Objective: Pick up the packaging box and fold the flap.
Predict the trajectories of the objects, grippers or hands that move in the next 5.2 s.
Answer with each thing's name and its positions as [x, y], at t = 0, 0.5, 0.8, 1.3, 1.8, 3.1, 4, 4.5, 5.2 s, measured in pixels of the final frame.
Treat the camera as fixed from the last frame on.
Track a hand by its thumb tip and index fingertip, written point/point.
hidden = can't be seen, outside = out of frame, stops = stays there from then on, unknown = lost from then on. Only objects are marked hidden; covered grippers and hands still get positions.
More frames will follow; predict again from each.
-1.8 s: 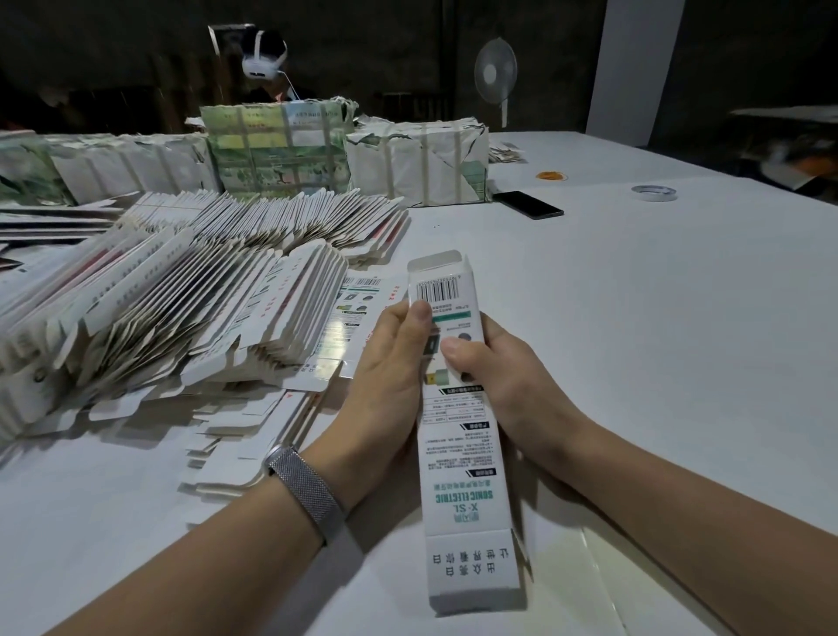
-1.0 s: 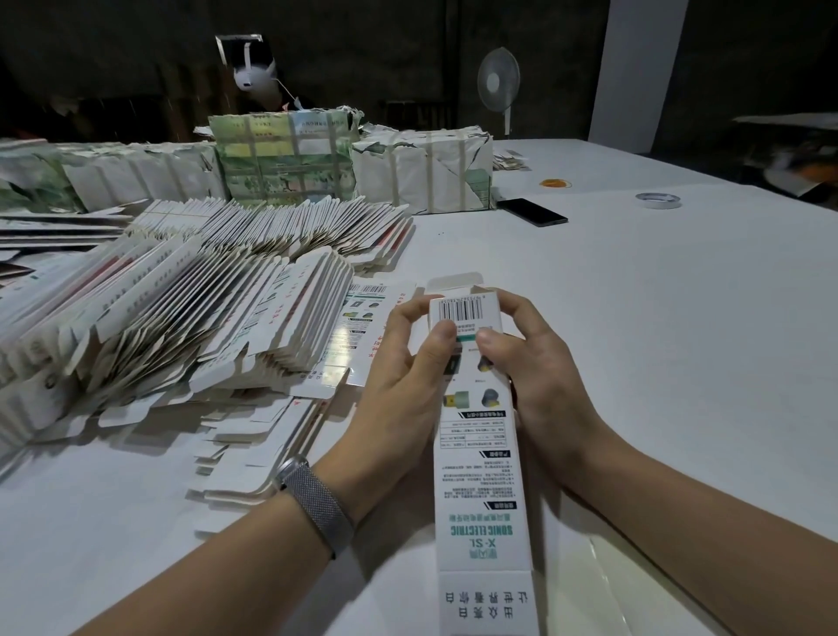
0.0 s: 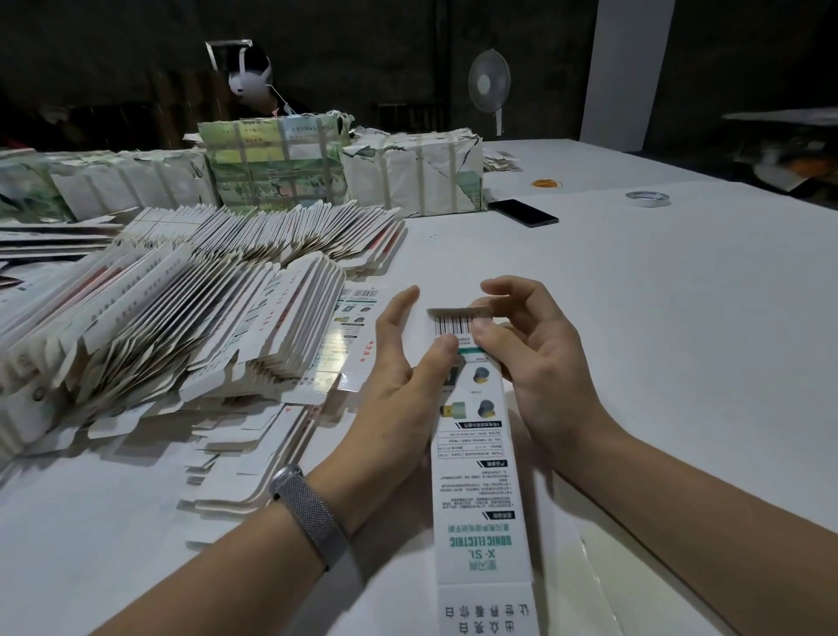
white toothbrush packaging box: [474, 462] [472, 464] [485, 471] [487, 479] [477, 479] [473, 470] [478, 468] [479, 464] [486, 393]
left hand: [452, 340]/[430, 288] [465, 336]/[452, 311] [473, 349]/[465, 322] [487, 358]/[473, 333] [485, 372]/[478, 326] [459, 346]/[447, 321] [458, 346]/[453, 331] [456, 342]/[449, 326] [427, 320]/[401, 294]
right hand: [473, 323]/[478, 293] [470, 321]/[454, 315] [475, 326]/[471, 333] [467, 334]/[478, 343] [470, 337]/[484, 352] [463, 335]/[464, 309] [462, 330]/[473, 328] [464, 323]/[474, 329] [441, 382]/[440, 300]

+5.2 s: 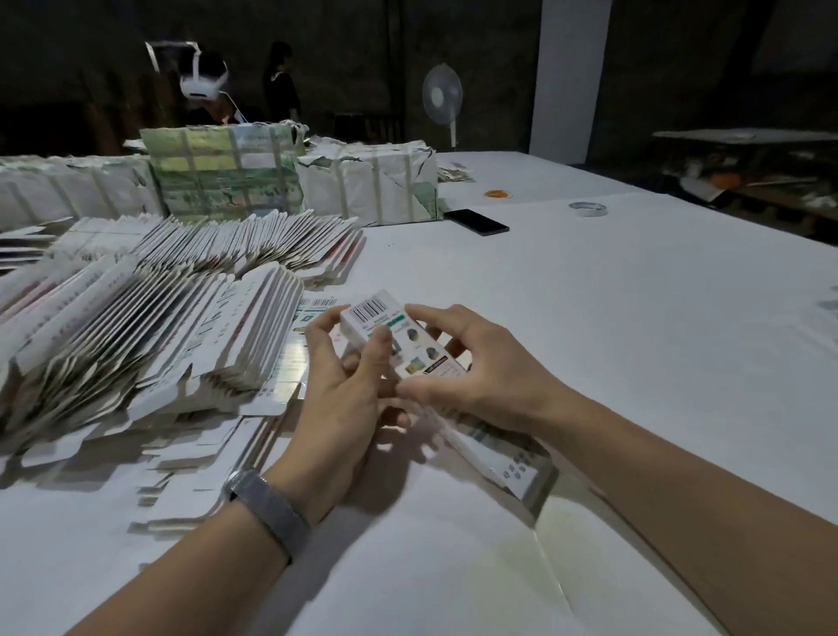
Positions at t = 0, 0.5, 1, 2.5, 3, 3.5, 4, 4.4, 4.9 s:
white toothbrush packaging box: [443, 393] [691, 367] outside hidden hidden hidden hidden hidden hidden
white toothbrush packaging box: [301, 344] [301, 344] [301, 344] [405, 309] [404, 382] [398, 389] [400, 380] [407, 365] [403, 365]
left hand: [385, 326]/[359, 302] [388, 335]/[390, 320] [401, 361]/[424, 358] [358, 331]/[356, 287] [383, 323]/[417, 327] [368, 318]/[416, 323] [380, 313]/[408, 305] [388, 321]/[408, 323] [388, 319]/[405, 304]
right hand: [400, 385]/[397, 307] [638, 349]/[636, 319] [822, 326]/[812, 306] [424, 317]/[430, 314] [397, 341]/[410, 296] [380, 374]/[386, 300] [391, 364]/[388, 301] [413, 337]/[386, 321] [404, 334]/[417, 278]

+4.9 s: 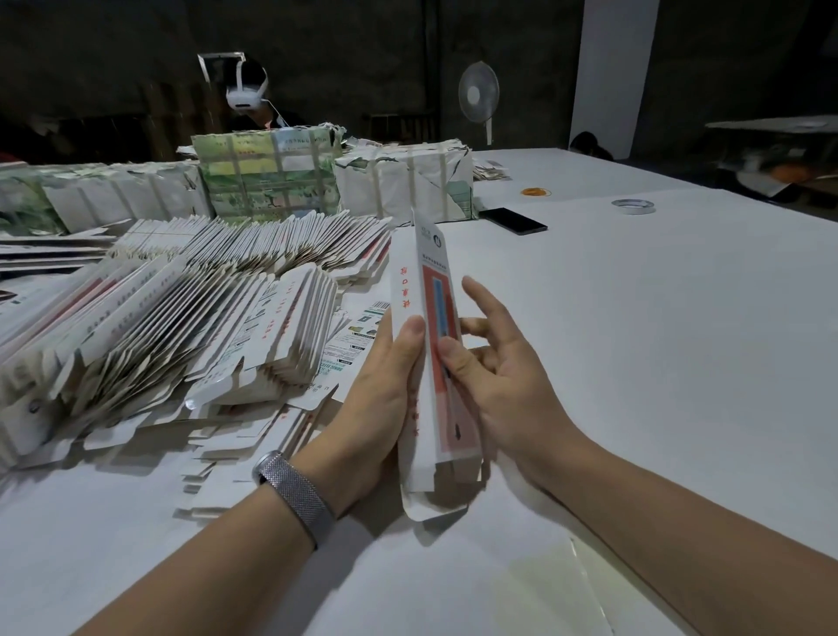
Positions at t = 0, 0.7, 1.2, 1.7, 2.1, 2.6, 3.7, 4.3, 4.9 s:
white toothbrush packaging box: [436, 367] [431, 353] [417, 375] [431, 392] [425, 393] [444, 413] [448, 442] [449, 451] [470, 467]
left hand: [422, 321]/[439, 305] [406, 310]/[423, 313] [404, 329]/[424, 320] [422, 343]/[431, 320] [394, 307]/[420, 314] [435, 338]/[451, 339] [408, 338]/[428, 314] [410, 344]/[427, 323] [432, 354]/[442, 333]
right hand: [438, 336]/[452, 279] [434, 346]/[418, 301] [439, 341]/[432, 295] [428, 362]/[424, 317] [424, 370]/[404, 339] [456, 337]/[442, 297] [447, 354]/[441, 306] [452, 358]/[440, 316] [463, 340]/[467, 332]

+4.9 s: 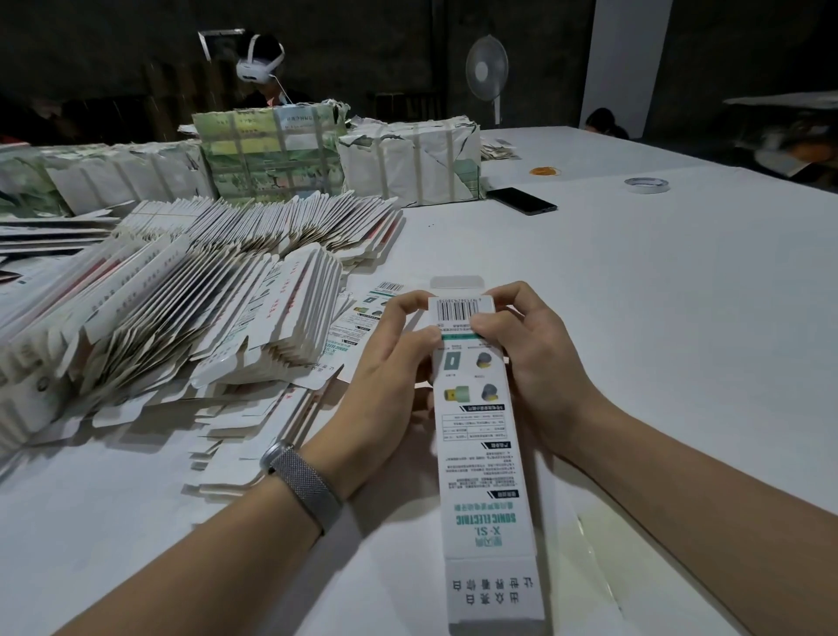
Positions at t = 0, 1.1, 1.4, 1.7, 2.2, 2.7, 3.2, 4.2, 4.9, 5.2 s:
white toothbrush packaging box: [477, 446] [473, 456] [472, 456] [472, 457] [479, 462] [494, 470] [496, 473] [506, 469] [506, 477] [497, 479]
left hand: [439, 332]/[449, 311] [439, 318]/[427, 305] [441, 318]/[444, 320] [437, 322]/[442, 322] [450, 323]/[450, 325] [457, 332]/[459, 331] [464, 331]/[463, 329] [465, 345]/[471, 317] [473, 354]/[481, 322] [471, 353]/[479, 328]
right hand: [470, 319]/[475, 311] [466, 327]/[487, 308] [467, 331]/[473, 294] [463, 327]/[461, 310] [472, 308]/[473, 324] [476, 329]/[477, 327] [465, 323]/[466, 319] [477, 316]/[474, 324] [479, 324]/[484, 335] [480, 326]/[485, 338]

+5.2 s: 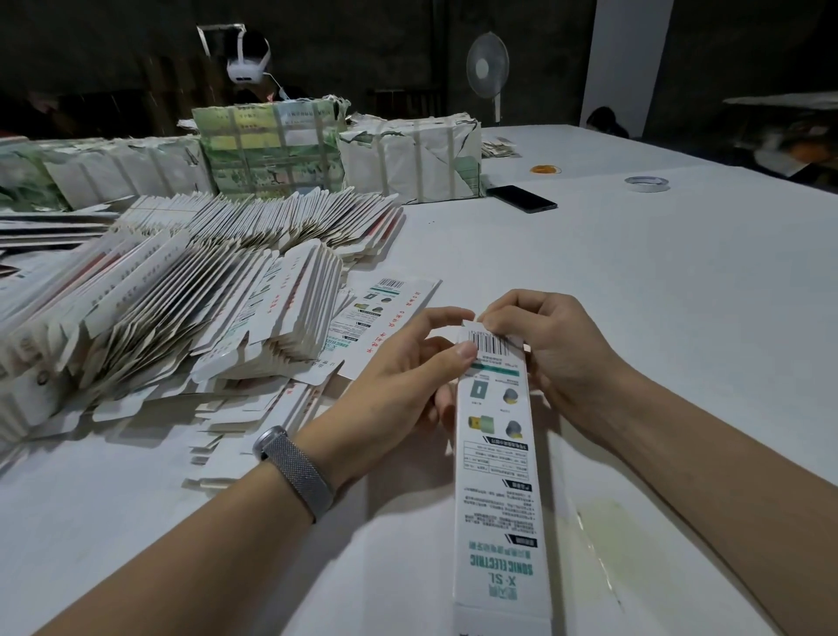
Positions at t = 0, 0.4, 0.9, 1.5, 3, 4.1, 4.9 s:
white toothbrush packaging box: [498, 475] [498, 467] [496, 453] [490, 449] [536, 388] outside hidden
left hand: [472, 349]/[480, 324] [473, 338]/[467, 323] [452, 332]/[453, 317] [451, 324]/[452, 315] [423, 302]/[420, 287] [442, 334]/[458, 332] [395, 345]/[400, 316]
right hand: [481, 323]/[486, 334] [488, 296]/[475, 321] [484, 314]/[485, 303] [476, 309]/[478, 310] [448, 344]/[448, 289] [708, 299]/[705, 289] [464, 319]/[451, 323]

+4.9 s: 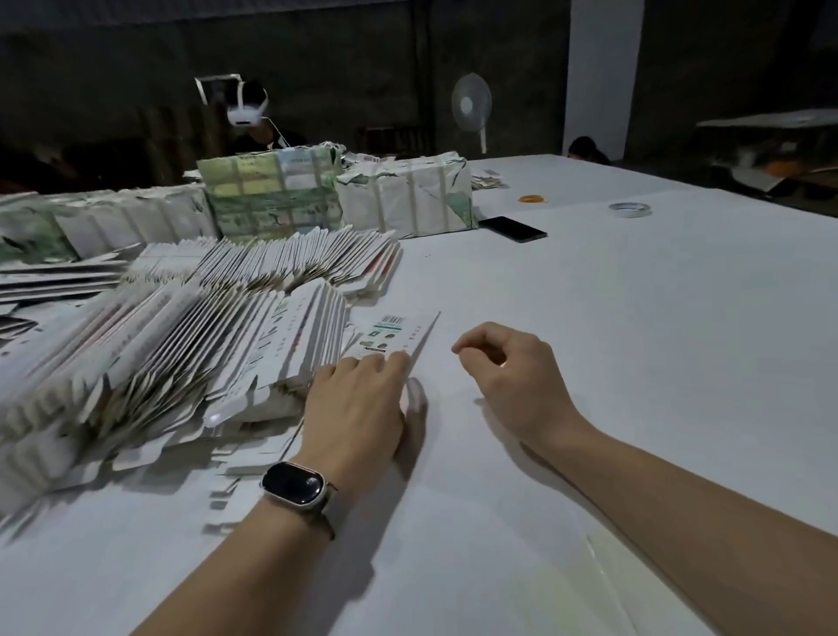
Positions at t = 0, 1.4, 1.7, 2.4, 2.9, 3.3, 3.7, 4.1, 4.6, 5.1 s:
white toothbrush packaging box: [380, 354] [439, 364] [439, 381] [433, 365] [447, 373] [457, 402] [447, 442] [453, 454] [451, 469] [453, 475]
left hand: [402, 381]/[404, 351] [415, 331]/[467, 329] [420, 339]/[447, 328] [428, 335]/[436, 320] [421, 332]/[449, 334] [438, 339]/[460, 348] [410, 330]/[406, 311] [413, 345]/[423, 326] [427, 350]/[440, 335] [441, 355]/[453, 339]
right hand: [466, 352]/[454, 358] [435, 357]/[453, 292] [443, 366]/[463, 289] [435, 360]/[417, 309] [454, 354]/[435, 322] [465, 346]/[459, 289] [448, 381]/[444, 296] [449, 389]/[438, 307] [459, 356]/[451, 341] [468, 349]/[472, 341]

